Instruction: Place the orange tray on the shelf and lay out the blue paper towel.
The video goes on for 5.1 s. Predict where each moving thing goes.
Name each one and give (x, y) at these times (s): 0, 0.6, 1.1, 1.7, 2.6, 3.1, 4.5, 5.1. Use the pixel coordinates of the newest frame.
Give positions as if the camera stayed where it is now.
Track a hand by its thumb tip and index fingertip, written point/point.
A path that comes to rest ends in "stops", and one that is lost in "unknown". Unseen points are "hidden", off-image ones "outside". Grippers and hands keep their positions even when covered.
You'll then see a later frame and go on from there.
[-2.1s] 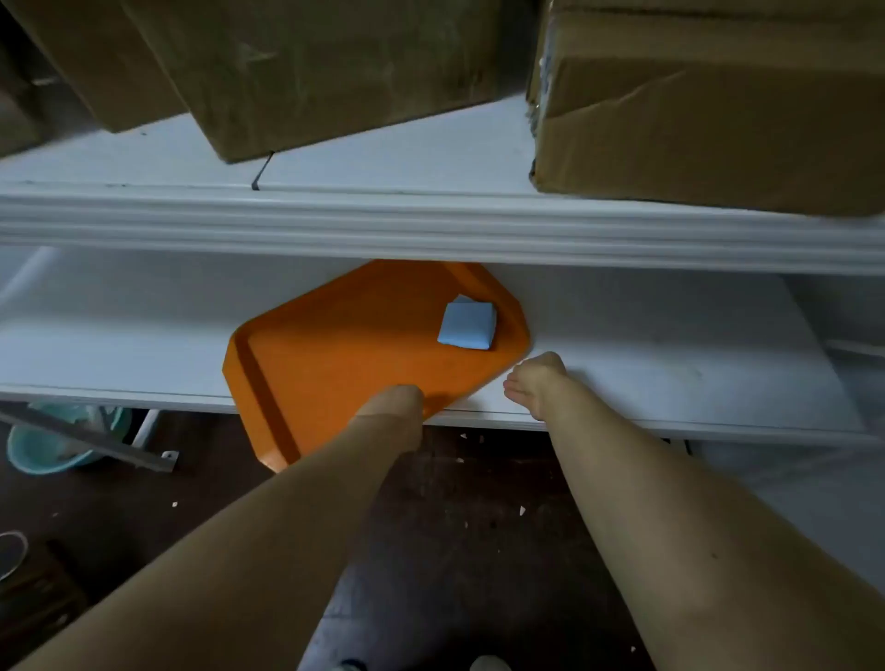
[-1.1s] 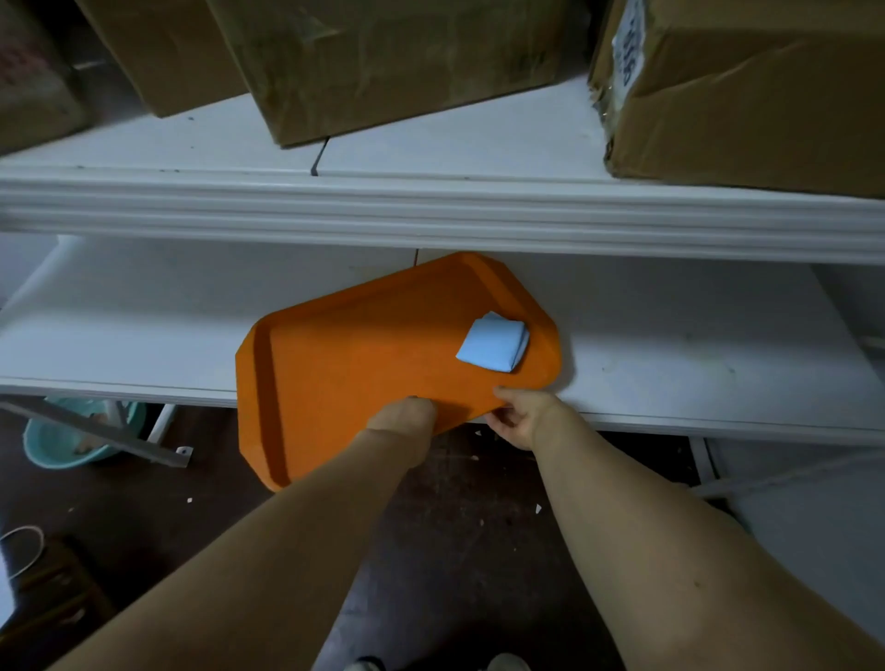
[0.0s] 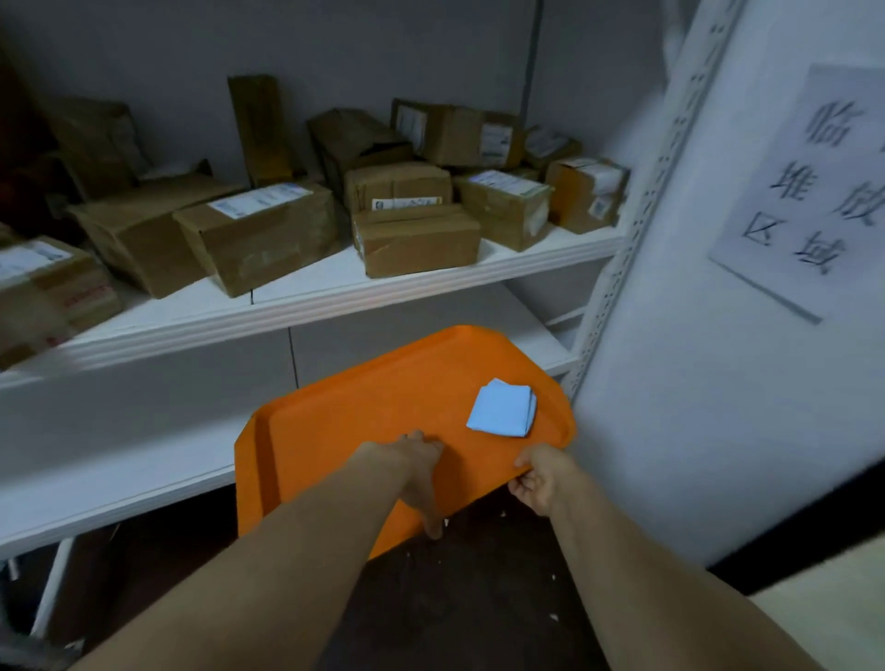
orange plastic tray: (398, 429) (521, 471) (245, 212) (117, 116) (160, 142) (145, 151) stops
blue paper towel: (502, 410) (502, 410) (502, 410) (502, 410) (293, 185) (278, 161) (198, 148) (209, 169)
left hand: (437, 534)/(442, 438) (553, 537)/(556, 404) (326, 333)/(354, 273) (199, 229)/(234, 190) (264, 228)/(257, 212) (255, 183)/(227, 154) (178, 119)/(166, 161) (183, 172)/(163, 160)
right hand: (515, 473)/(512, 451) (636, 448)/(644, 437) (448, 291)/(441, 272) (294, 212)/(304, 204) (294, 169)/(303, 161) (289, 139)/(285, 140) (247, 122)/(240, 127) (263, 139)/(274, 137)

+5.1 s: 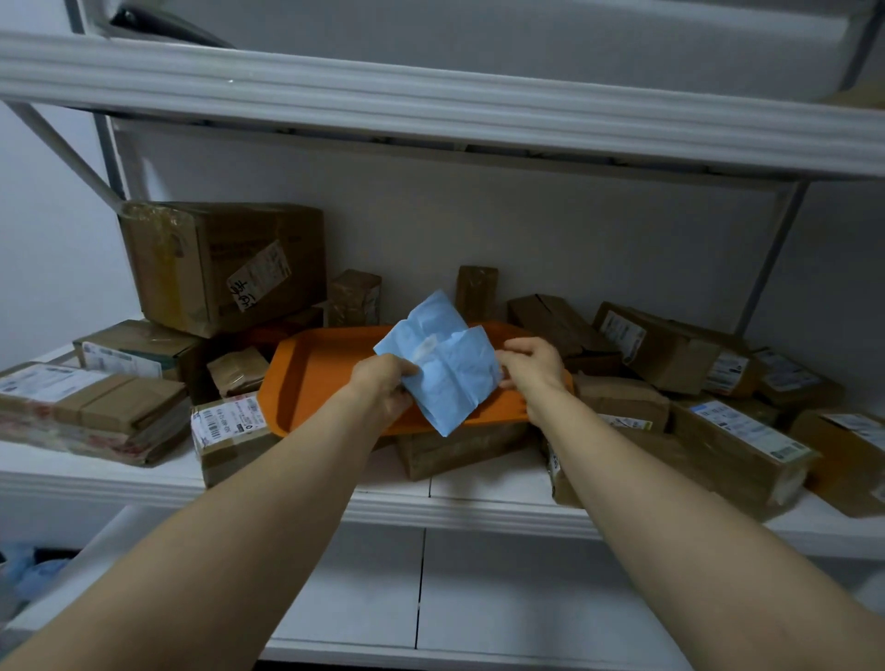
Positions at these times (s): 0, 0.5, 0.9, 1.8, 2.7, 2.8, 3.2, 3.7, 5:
blue paper towel: (440, 362) (444, 351) (439, 343) (435, 380) (473, 354) (453, 349) (437, 377) (430, 390) (468, 393)
left hand: (424, 372)/(409, 354) (423, 342)/(433, 347) (404, 338)/(394, 336) (380, 392)/(356, 381) (402, 384)/(398, 383) (381, 351)/(391, 339) (410, 396)/(415, 391) (458, 411)/(448, 414) (452, 335)/(447, 344)
right hand: (500, 352)/(507, 346) (442, 354)/(442, 371) (496, 326)/(477, 327) (473, 405)/(462, 400) (488, 348)/(468, 314) (491, 337)/(471, 298) (511, 356)/(509, 360) (503, 383)/(520, 383) (459, 339)/(471, 335)

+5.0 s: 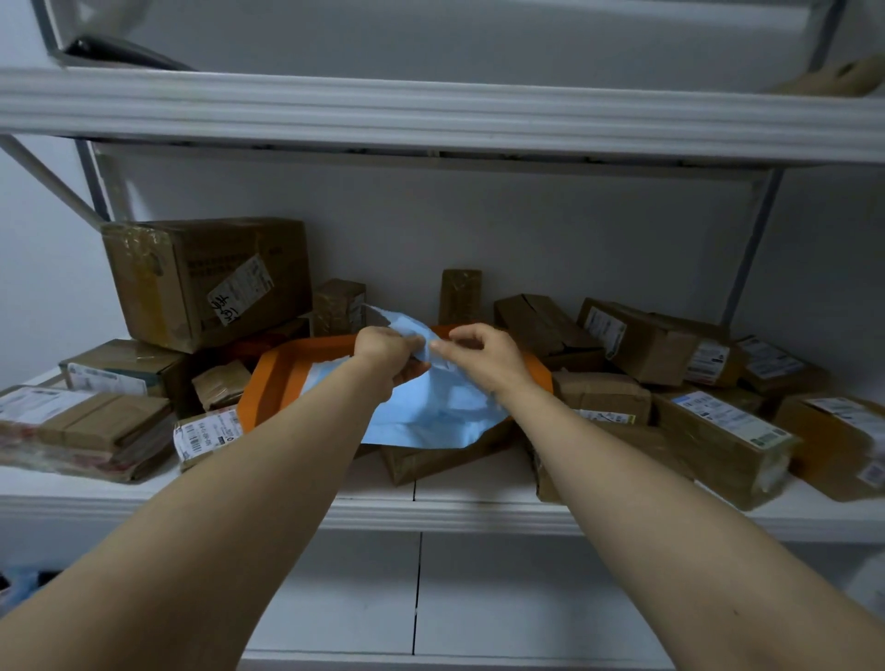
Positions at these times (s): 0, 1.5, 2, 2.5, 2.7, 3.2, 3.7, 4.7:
blue paper towel: (422, 394) (413, 387) (403, 381) (405, 373) (404, 376) (412, 376) (409, 377) (416, 393)
left hand: (424, 339)/(421, 348) (299, 384)/(279, 366) (261, 396)/(249, 387) (263, 348)/(270, 311) (246, 371)/(236, 350) (341, 409)/(331, 404) (405, 385)/(382, 371) (428, 372)/(421, 342)
right hand: (430, 342)/(444, 337) (437, 375)/(419, 370) (386, 405)/(396, 399) (373, 415)/(397, 385) (371, 418)/(395, 385) (374, 422)/(393, 387) (430, 382)/(443, 366) (472, 345)/(466, 343)

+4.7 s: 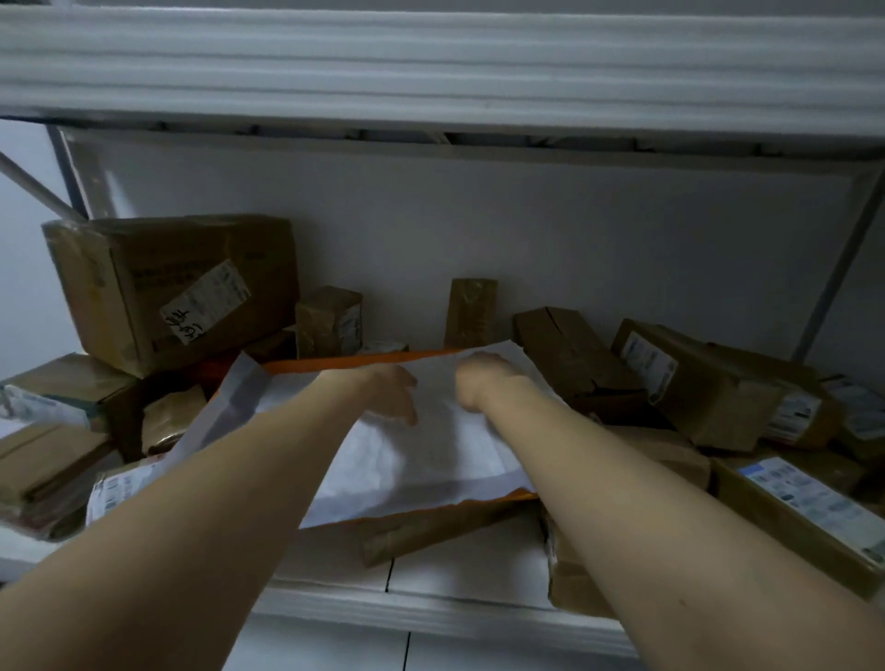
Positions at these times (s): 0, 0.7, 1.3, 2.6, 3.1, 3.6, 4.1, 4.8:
blue paper towel: (401, 443) (399, 459) (407, 458) (402, 453) (372, 425) (369, 423) (375, 418) (381, 427)
left hand: (415, 418)/(413, 374) (444, 423)/(439, 375) (318, 406)/(314, 412) (449, 430)/(420, 391) (472, 478)/(434, 417) (428, 487)/(382, 460) (285, 477)/(259, 482) (474, 428)/(465, 407)
right hand: (473, 385)/(468, 380) (468, 374)/(471, 373) (328, 402)/(334, 378) (471, 380)/(478, 373) (523, 468)/(510, 451) (511, 422)/(510, 428) (385, 471)/(377, 473) (518, 399)/(495, 390)

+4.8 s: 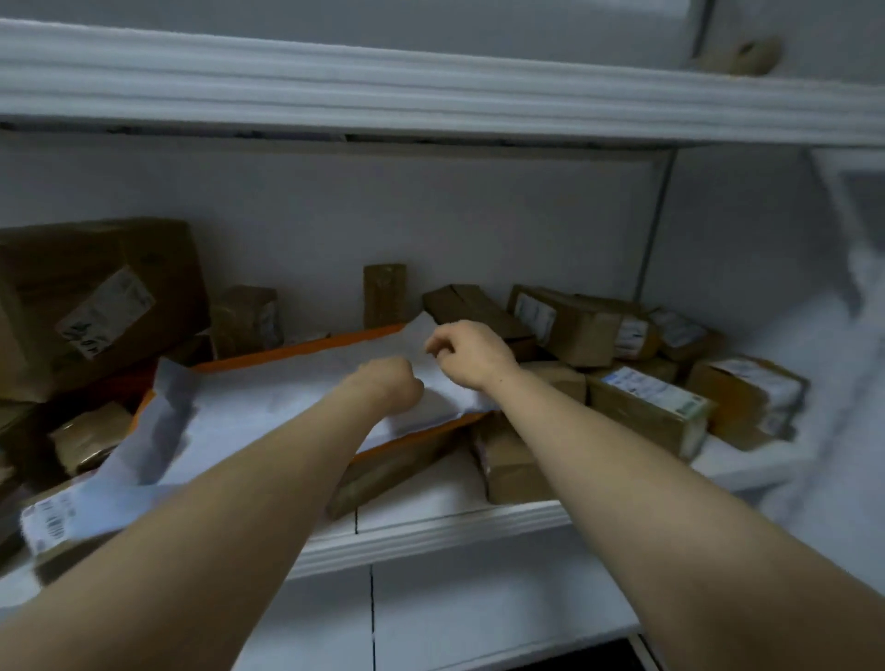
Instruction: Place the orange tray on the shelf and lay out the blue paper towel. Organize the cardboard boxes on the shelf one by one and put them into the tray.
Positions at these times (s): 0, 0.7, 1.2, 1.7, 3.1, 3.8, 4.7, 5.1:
narrow cardboard box: (523, 463) (523, 463) (541, 457) (568, 455) (588, 418) (654, 353) (464, 305) (418, 335)
left hand: (411, 379)/(399, 367) (559, 471)/(547, 433) (562, 490)/(532, 410) (584, 495)/(564, 404) (641, 447)/(677, 418) (661, 387)/(694, 293) (393, 351)/(384, 310) (372, 399)/(348, 382)
right hand: (443, 347)/(423, 346) (626, 459)/(621, 438) (591, 450)/(594, 444) (609, 471)/(616, 458) (644, 477)/(668, 423) (693, 426)/(741, 366) (494, 284)/(503, 291) (400, 316)/(423, 300)

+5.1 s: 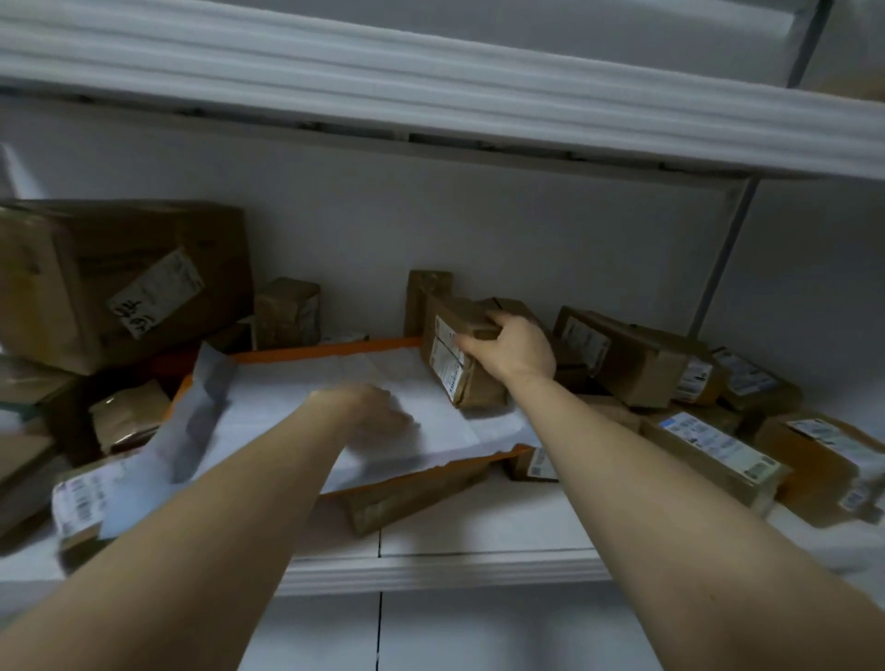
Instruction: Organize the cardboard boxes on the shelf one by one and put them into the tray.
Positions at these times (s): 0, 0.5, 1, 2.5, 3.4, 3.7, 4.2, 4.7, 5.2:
narrow cardboard box: (465, 351) (457, 354) (472, 353) (478, 366) stops
cardboard box with 2004 label: (560, 443) (560, 443) (560, 443) (588, 440) (680, 484) (715, 479) (717, 397) (567, 322) (437, 296)
left hand: (412, 415)/(387, 392) (408, 429)/(382, 406) (435, 362)/(442, 362) (577, 469)/(578, 449) (608, 446)/(582, 430) (636, 430)/(618, 429) (683, 374)/(639, 379) (517, 269)/(493, 309) (415, 276)/(384, 301)
right hand: (452, 331)/(477, 316) (452, 353)/(479, 322) (517, 322)/(542, 318) (621, 443)/(604, 393) (733, 450)/(722, 465) (792, 484)/(758, 492) (791, 421)/(740, 430) (642, 313)/(601, 334) (463, 283)/(472, 281)

